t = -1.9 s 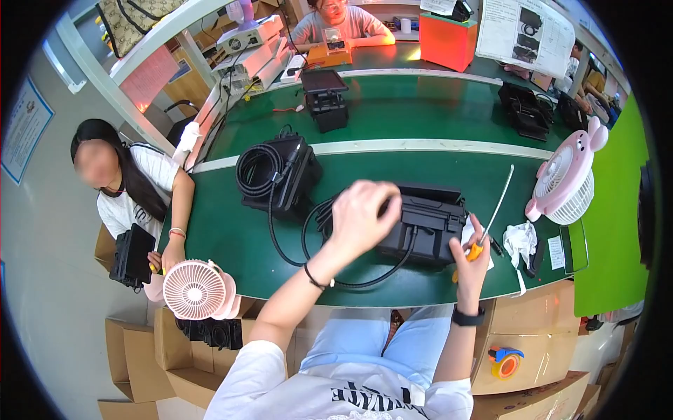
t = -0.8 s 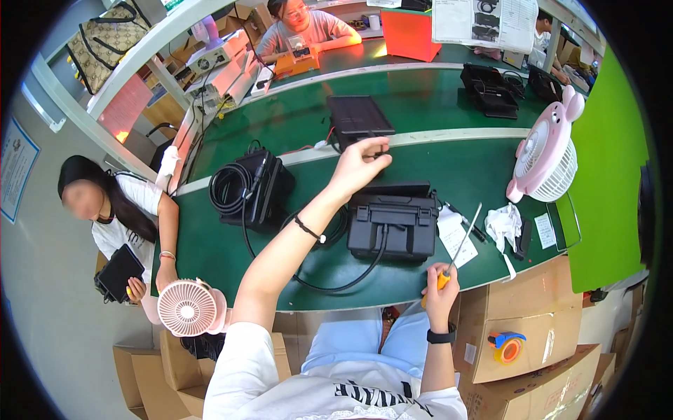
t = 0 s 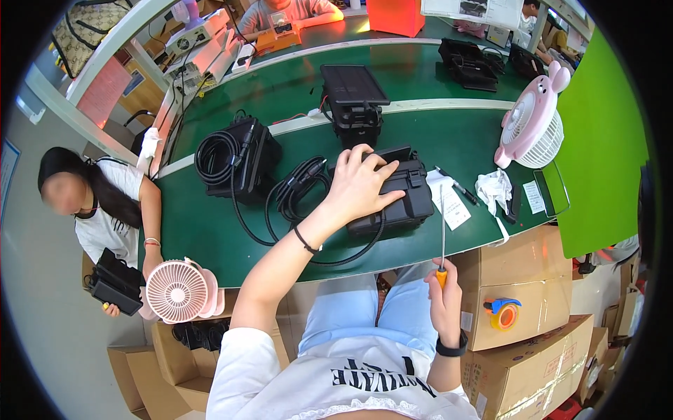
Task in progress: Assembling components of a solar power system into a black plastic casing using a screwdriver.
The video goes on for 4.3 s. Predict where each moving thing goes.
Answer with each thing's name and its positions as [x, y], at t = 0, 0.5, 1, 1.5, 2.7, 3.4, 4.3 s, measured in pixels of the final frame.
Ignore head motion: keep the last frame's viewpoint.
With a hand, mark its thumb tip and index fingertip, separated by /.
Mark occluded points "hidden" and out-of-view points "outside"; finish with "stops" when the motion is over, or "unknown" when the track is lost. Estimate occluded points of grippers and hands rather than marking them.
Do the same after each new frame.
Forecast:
yellow-handled screwdriver: [443, 255] [406, 256] [402, 256] [401, 257] [380, 269] [421, 319] [463, 263]
black solar panel case: [389, 192] [387, 196] [388, 196] [388, 195] [386, 196] [389, 214] [372, 288]
left hand: [398, 195]/[395, 165] [370, 169]/[370, 152] [366, 168]/[368, 152] [366, 168]/[368, 154] [363, 166]/[368, 154] [373, 210]/[382, 191] [372, 338]/[386, 337]
right hand: [432, 278]/[436, 261] [414, 287]/[416, 263] [407, 289]/[411, 265] [401, 291]/[407, 266] [370, 295]/[383, 264] [403, 330]/[406, 318] [433, 272]/[450, 271]

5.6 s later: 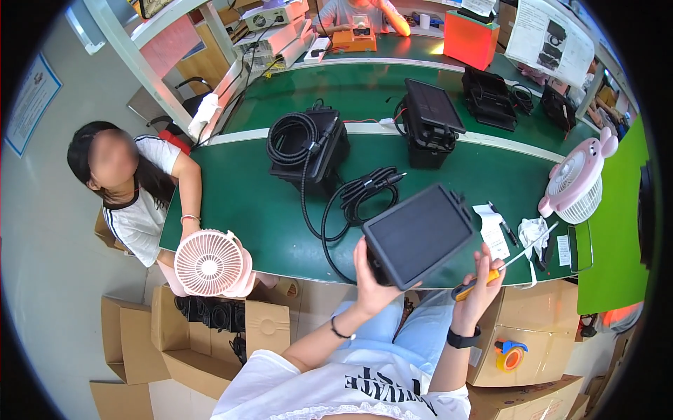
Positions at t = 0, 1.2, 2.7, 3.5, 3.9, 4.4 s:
yellow-handled screwdriver: [503, 268] [381, 209] [492, 258] [491, 263] [483, 275] [480, 280]
black solar panel case: [419, 236] [335, 171] [311, 157] stops
black solar panel case: [431, 122] [431, 122] [432, 166] [431, 233] [424, 228] [422, 239]
black solar panel case: [311, 147] [258, 155] stops
coiled black cable: hidden hidden hidden [433, 262] [444, 268] [348, 239]
coiled black cable: [368, 196] [301, 176] hidden hidden hidden hidden
left hand: [414, 283]/[355, 240] [264, 176]/[219, 172] [461, 235]/[459, 215] [423, 212]/[420, 170] [444, 286]/[456, 250] [325, 236]/[298, 212]
right hand: [486, 258]/[490, 264] [350, 226]/[373, 213] [475, 260]/[478, 257] [468, 267]/[478, 264] [461, 278]/[470, 276] [459, 282]/[467, 281]

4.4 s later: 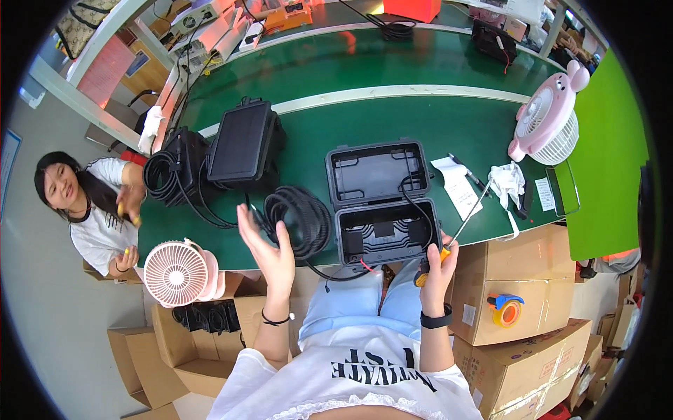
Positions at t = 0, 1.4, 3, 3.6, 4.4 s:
yellow-handled screwdriver: [454, 238] [452, 240] [476, 196] [480, 194] [444, 212]
black solar panel case: [383, 205] [384, 203] [376, 203] [373, 204] [371, 191]
left hand: [276, 222]/[241, 205] [346, 234]/[360, 213] [397, 263]/[360, 248] [347, 253]/[341, 232] [348, 227]/[320, 211]
right hand: [431, 244]/[441, 242] [427, 246]/[438, 240] [435, 204]/[458, 204] [438, 201]/[456, 206] [430, 228]/[435, 228]

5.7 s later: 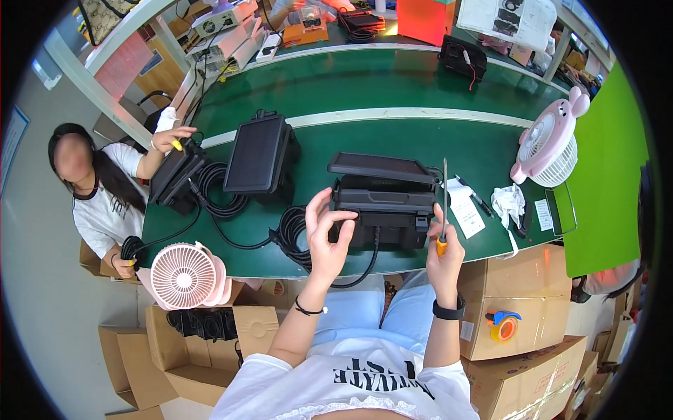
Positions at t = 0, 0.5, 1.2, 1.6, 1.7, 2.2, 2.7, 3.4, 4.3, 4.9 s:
yellow-handled screwdriver: [444, 223] [449, 230] [423, 230] [417, 217] [422, 214] [432, 212] [407, 207] [411, 191] [453, 262] [405, 253]
black solar panel case: [384, 203] [382, 202] [382, 202] [382, 200] [381, 201] [383, 196] [388, 183] [385, 184] [382, 188] [380, 188]
left hand: [352, 220]/[354, 215] [354, 218]/[327, 181] [352, 217]/[325, 183] [352, 209]/[327, 178] [351, 209]/[328, 179] [351, 199]/[334, 173] [354, 173]/[355, 161] [352, 178]/[338, 149] [395, 192]/[400, 163] [366, 157]/[373, 165]
right hand: [435, 241]/[436, 210] [424, 247]/[429, 243] [428, 249]/[421, 235] [426, 238]/[420, 227] [425, 236]/[420, 224] [431, 233]/[427, 223] [402, 229]/[417, 218] [405, 223]/[423, 180] [433, 294]/[453, 253] [414, 282]/[417, 259]

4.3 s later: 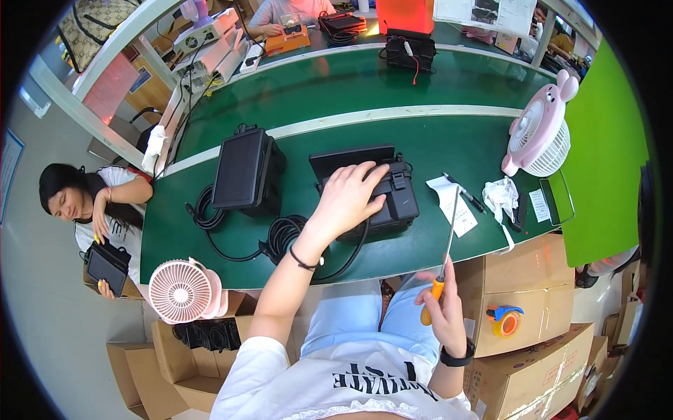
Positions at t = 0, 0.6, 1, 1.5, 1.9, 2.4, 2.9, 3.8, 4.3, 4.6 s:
yellow-handled screwdriver: [445, 262] [395, 257] [391, 257] [398, 262] [381, 276] [370, 270] [375, 269] [387, 268] [462, 251] [459, 238]
black solar panel case: [368, 193] [366, 193] [366, 194] [366, 193] [367, 193] [365, 195] [364, 192] [366, 192] [399, 225] [396, 215]
left hand: [382, 196]/[384, 166] [349, 164]/[358, 170] [349, 167]/[359, 169] [347, 166]/[358, 167] [345, 168]/[357, 170] [344, 169]/[356, 169] [346, 169]/[356, 169] [348, 169]/[355, 170] [411, 270]/[434, 252] [346, 284]/[343, 274]
right hand: [427, 296]/[444, 254] [406, 286]/[407, 263] [398, 288]/[400, 263] [416, 276]/[393, 259] [395, 292]/[383, 269] [372, 292]/[372, 267] [378, 291]/[378, 266] [403, 281]/[380, 262] [452, 268]/[460, 245] [432, 259]/[456, 229]

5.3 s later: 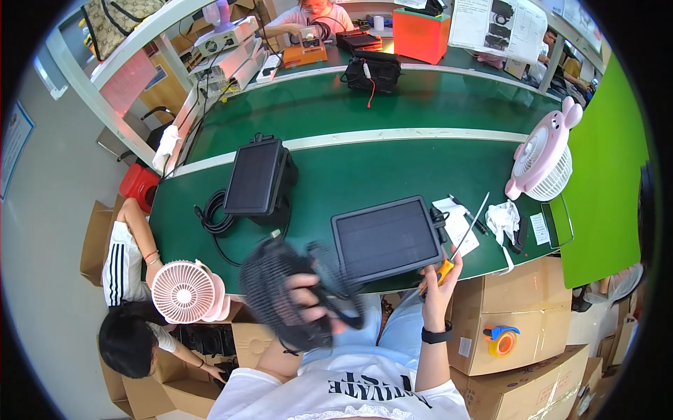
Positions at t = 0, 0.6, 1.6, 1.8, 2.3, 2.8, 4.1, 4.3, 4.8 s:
yellow-handled screwdriver: [455, 252] [420, 295] [386, 224] [389, 225] [389, 228] [386, 228] [445, 264] [446, 276] [446, 255]
black solar panel case: [387, 239] [386, 231] [339, 210] [338, 209] [288, 205] [231, 189] [215, 178] stops
black solar panel case: [372, 72] [372, 72] [372, 72] [372, 72] [372, 72] [372, 72] [372, 72] [357, 60] [346, 79]
coiled black cable: [289, 294] [385, 224] [338, 181] [335, 180] [292, 176] [228, 162] [214, 155] stops
left hand: [347, 317]/[325, 304] [370, 266]/[393, 265] [340, 258]/[296, 233] [363, 249]/[300, 232] [314, 239]/[254, 221] [255, 211]/[202, 204] [306, 113]/[299, 91] [303, 102]/[296, 88] [325, 121]/[319, 119]
right hand: [425, 268]/[452, 246] [395, 305]/[419, 284] [374, 237]/[375, 234] [376, 240]/[378, 235] [376, 243]/[378, 235] [373, 244]/[375, 237] [417, 276]/[425, 268] [419, 281]/[429, 273] [427, 262]/[429, 257]

